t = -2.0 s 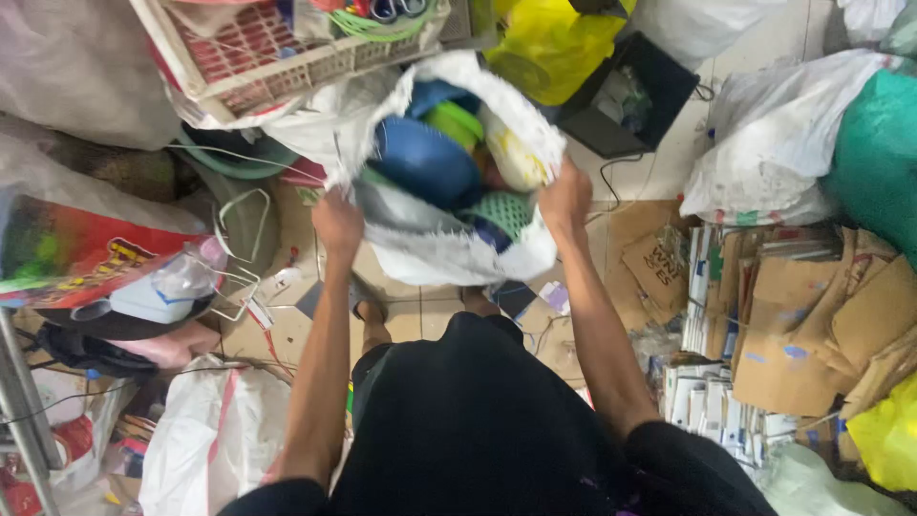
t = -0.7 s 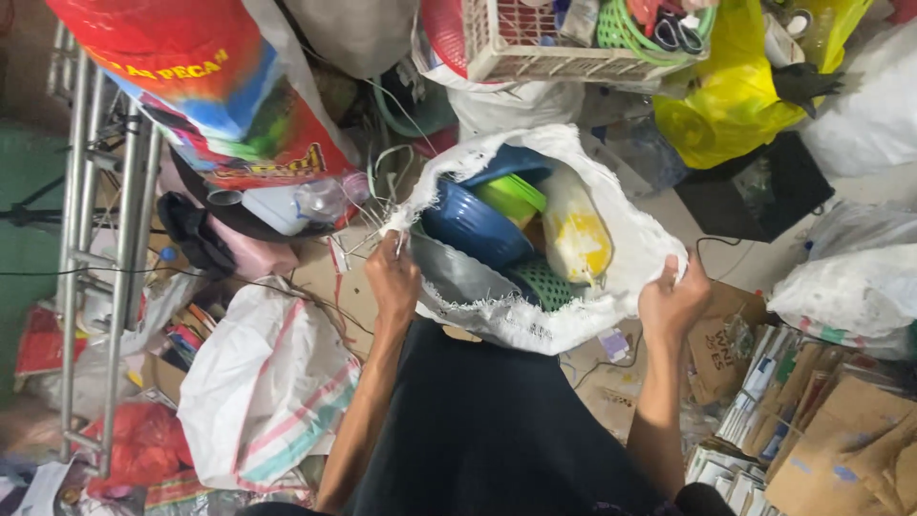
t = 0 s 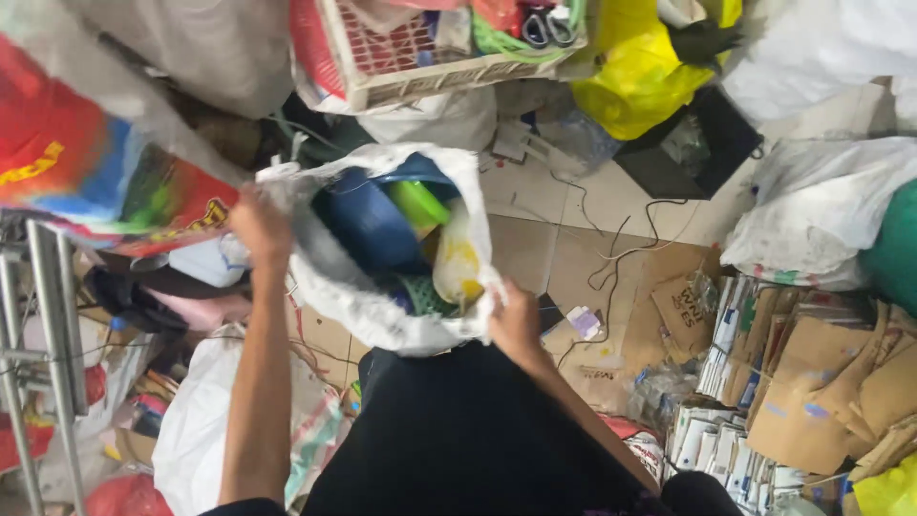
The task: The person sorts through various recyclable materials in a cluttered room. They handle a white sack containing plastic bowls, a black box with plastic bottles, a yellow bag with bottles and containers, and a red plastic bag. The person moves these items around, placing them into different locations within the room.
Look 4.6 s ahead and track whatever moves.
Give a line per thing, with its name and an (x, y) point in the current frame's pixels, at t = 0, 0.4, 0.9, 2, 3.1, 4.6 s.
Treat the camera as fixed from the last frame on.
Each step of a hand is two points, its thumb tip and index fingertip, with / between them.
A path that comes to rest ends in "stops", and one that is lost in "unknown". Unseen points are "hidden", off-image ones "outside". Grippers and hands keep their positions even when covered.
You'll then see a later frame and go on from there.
white sack of plastic bowls: (384, 247) (371, 241) (360, 226) (371, 171) (356, 196) (373, 206)
left hand: (266, 194)/(263, 191) (247, 210)/(236, 210) (350, 326)/(362, 316) (380, 289)/(393, 281) (413, 274)/(356, 299) (413, 251)/(338, 264)
right hand: (493, 290)/(497, 287) (444, 250)/(447, 249) (428, 202)/(428, 196) (477, 234)/(507, 206) (425, 240)/(431, 244) (406, 242)/(416, 222)

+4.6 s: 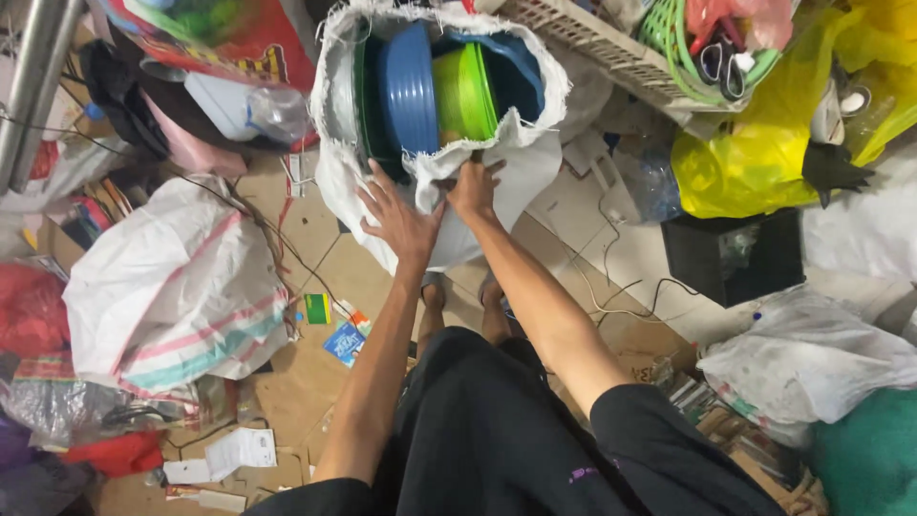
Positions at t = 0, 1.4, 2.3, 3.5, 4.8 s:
white sack of plastic bowls: (437, 132) (439, 124) (432, 117) (487, 176) (456, 182)
left hand: (448, 205)/(370, 169) (444, 175)/(360, 164) (451, 173)/(368, 156) (537, 258)/(505, 215) (744, 286)/(731, 281)
right hand: (440, 188)/(462, 174) (444, 177)/(504, 151) (441, 162)/(452, 141) (597, 325)/(600, 300) (855, 397)/(837, 380)

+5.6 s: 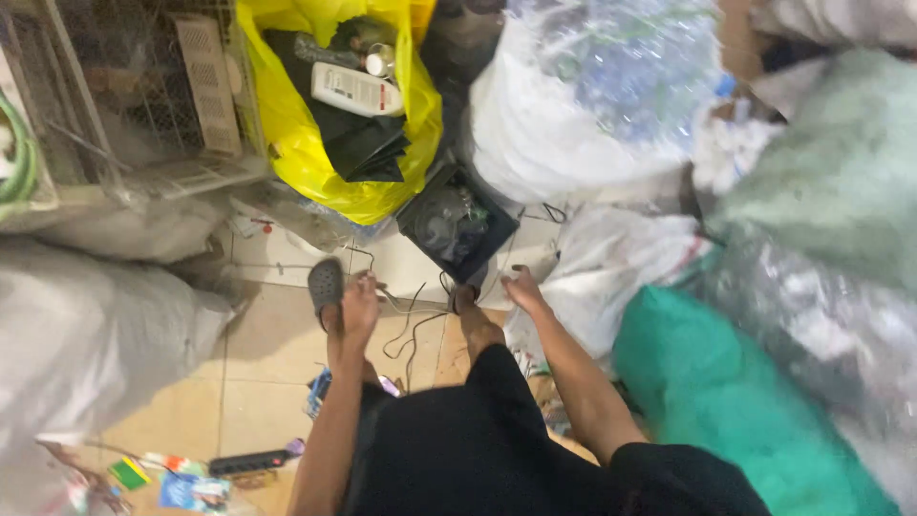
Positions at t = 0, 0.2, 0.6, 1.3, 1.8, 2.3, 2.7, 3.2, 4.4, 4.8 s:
black box with plastic bottles: (457, 222) (457, 222) (457, 222) (451, 207) (396, 292) (270, 300) (239, 275) (228, 302) (238, 289) (261, 291)
left hand: (372, 273)/(370, 267) (418, 254)/(400, 257) (436, 230)/(416, 238) (425, 237)/(422, 237) (354, 324)/(346, 324) (216, 340)/(213, 339) (184, 306)/(186, 311) (204, 350)/(194, 347) (190, 328)/(184, 324) (219, 338)/(212, 337)
right hand: (504, 271)/(517, 260) (507, 236)/(523, 222) (495, 199)/(508, 173) (489, 194)/(495, 191) (427, 284)/(432, 278) (306, 314)/(313, 301) (279, 287)/(274, 275) (259, 281)/(253, 273) (263, 280)/(263, 274) (289, 281)/(290, 273)

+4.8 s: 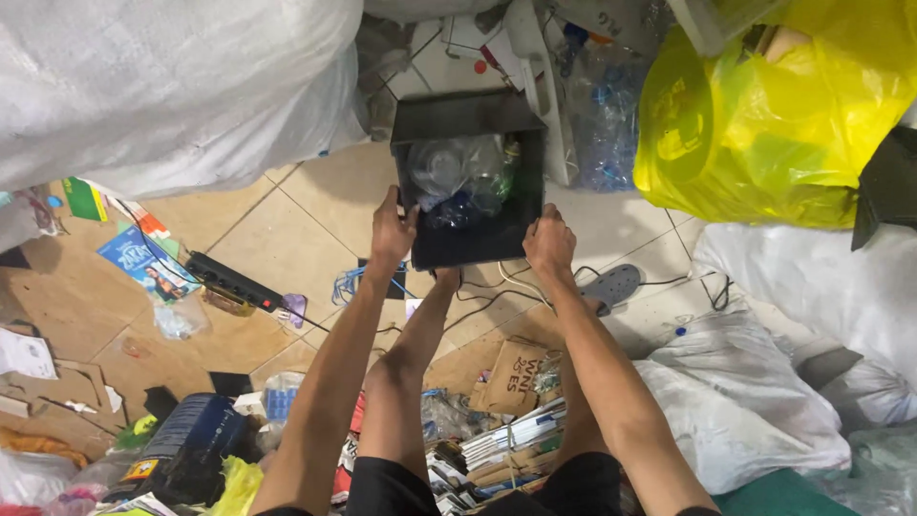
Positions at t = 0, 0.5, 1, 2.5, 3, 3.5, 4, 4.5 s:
black box with plastic bottles: (468, 179) (479, 187) (466, 194) (486, 177) (469, 154) (464, 145) (453, 131) (440, 33)
left hand: (413, 204)/(402, 191) (403, 102)/(400, 93) (391, 80)/(388, 53) (518, 124)/(517, 81) (402, 215)/(403, 210) (423, 204)/(411, 195) (406, 183)/(400, 175) (415, 189)/(384, 169)
right hand: (535, 221)/(546, 214) (542, 229)/(553, 216) (539, 241)/(550, 222) (530, 219)/(540, 213) (541, 195)/(545, 194) (538, 191)/(552, 164) (528, 204)/(535, 186) (527, 214)/(555, 184)

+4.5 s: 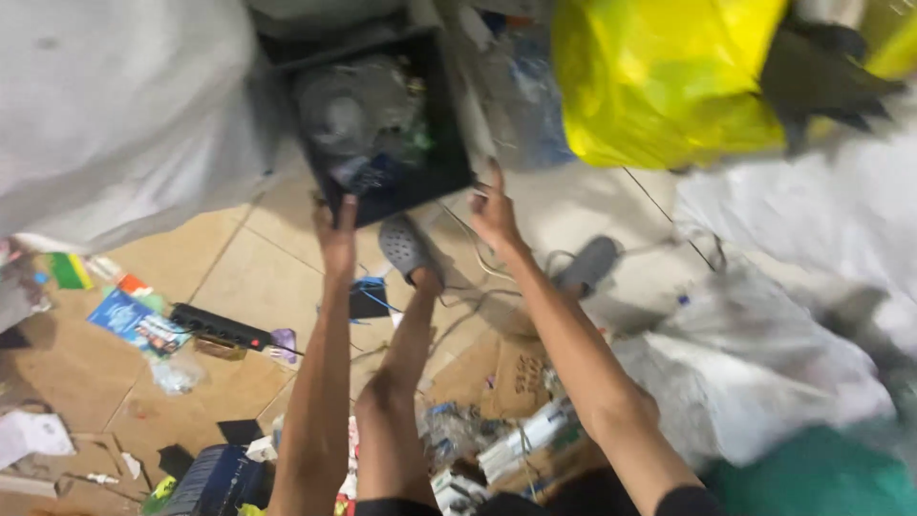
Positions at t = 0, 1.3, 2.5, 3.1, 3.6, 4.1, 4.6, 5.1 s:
white sack of clear bottles: (810, 229) (810, 229) outside outside outside outside hidden hidden
left hand: (347, 201)/(314, 189) outside outside unknown

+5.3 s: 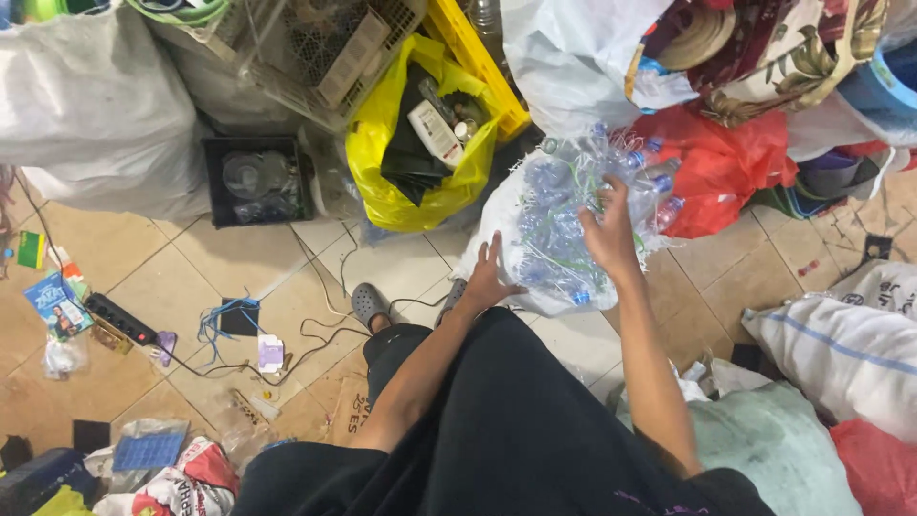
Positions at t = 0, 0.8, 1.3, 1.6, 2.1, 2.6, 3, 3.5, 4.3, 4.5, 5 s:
white sack of clear bottles: (566, 222) (481, 218) stops
yellow plastic bag of containers: (423, 139) (423, 139) (423, 139) (423, 139) (423, 139) (423, 139) (423, 139) (423, 139) (435, 129) (428, 143) (402, 151)
left hand: (525, 292)/(493, 230) (304, 226)/(311, 229) (279, 216)/(293, 219) (321, 206)/(326, 225) (316, 218)/(325, 225) (199, 196)/(209, 205) (315, 207)/(320, 209) (332, 206)/(337, 212) (391, 127)/(384, 123) (368, 143)/(365, 140) (341, 149)/(341, 154)
right hand: (578, 212)/(602, 178) (463, 280)/(511, 271) (455, 262)/(499, 253) (461, 272)/(492, 258) (442, 235)/(461, 216) (421, 263)/(422, 255) (416, 271)/(427, 265) (425, 244)/(440, 239) (483, 183)/(485, 188) (475, 200)/(477, 202) (460, 195)/(460, 191)

